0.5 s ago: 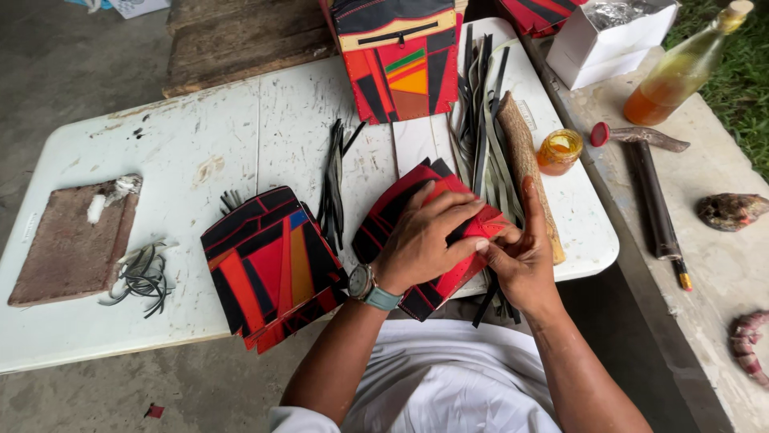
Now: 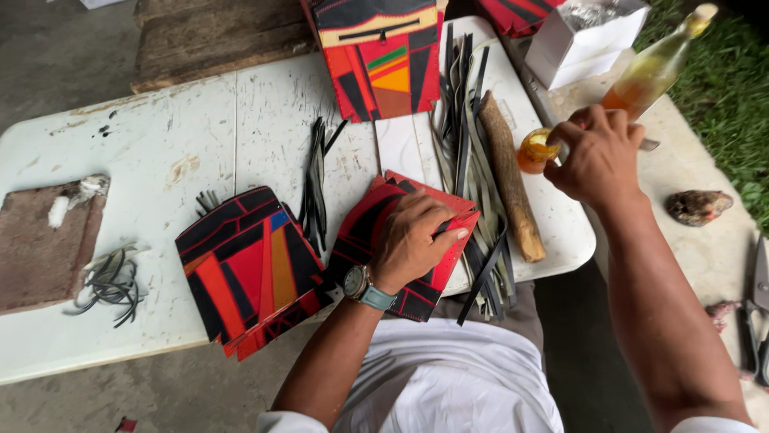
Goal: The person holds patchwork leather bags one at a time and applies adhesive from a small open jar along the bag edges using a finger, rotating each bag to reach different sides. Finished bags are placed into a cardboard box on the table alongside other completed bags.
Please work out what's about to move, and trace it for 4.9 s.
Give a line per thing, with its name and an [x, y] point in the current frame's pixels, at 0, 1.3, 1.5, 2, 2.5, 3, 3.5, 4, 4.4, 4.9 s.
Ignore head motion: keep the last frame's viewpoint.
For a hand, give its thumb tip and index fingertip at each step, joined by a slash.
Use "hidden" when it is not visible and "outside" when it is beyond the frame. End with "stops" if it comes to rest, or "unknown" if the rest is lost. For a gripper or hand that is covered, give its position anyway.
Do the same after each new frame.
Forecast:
left hand: [465, 232]/[452, 218] [459, 222]/[443, 223] [459, 222]/[441, 224] [466, 226]/[453, 204] [459, 219]/[442, 217] stops
right hand: [547, 166]/[550, 140] [479, 254]/[471, 215] [479, 255]/[471, 223] [543, 165]/[546, 144] [518, 246]/[505, 193] [484, 252]/[469, 214] [492, 240]/[477, 208] [486, 235]/[473, 216] [495, 255]/[466, 227] [485, 258]/[477, 208]

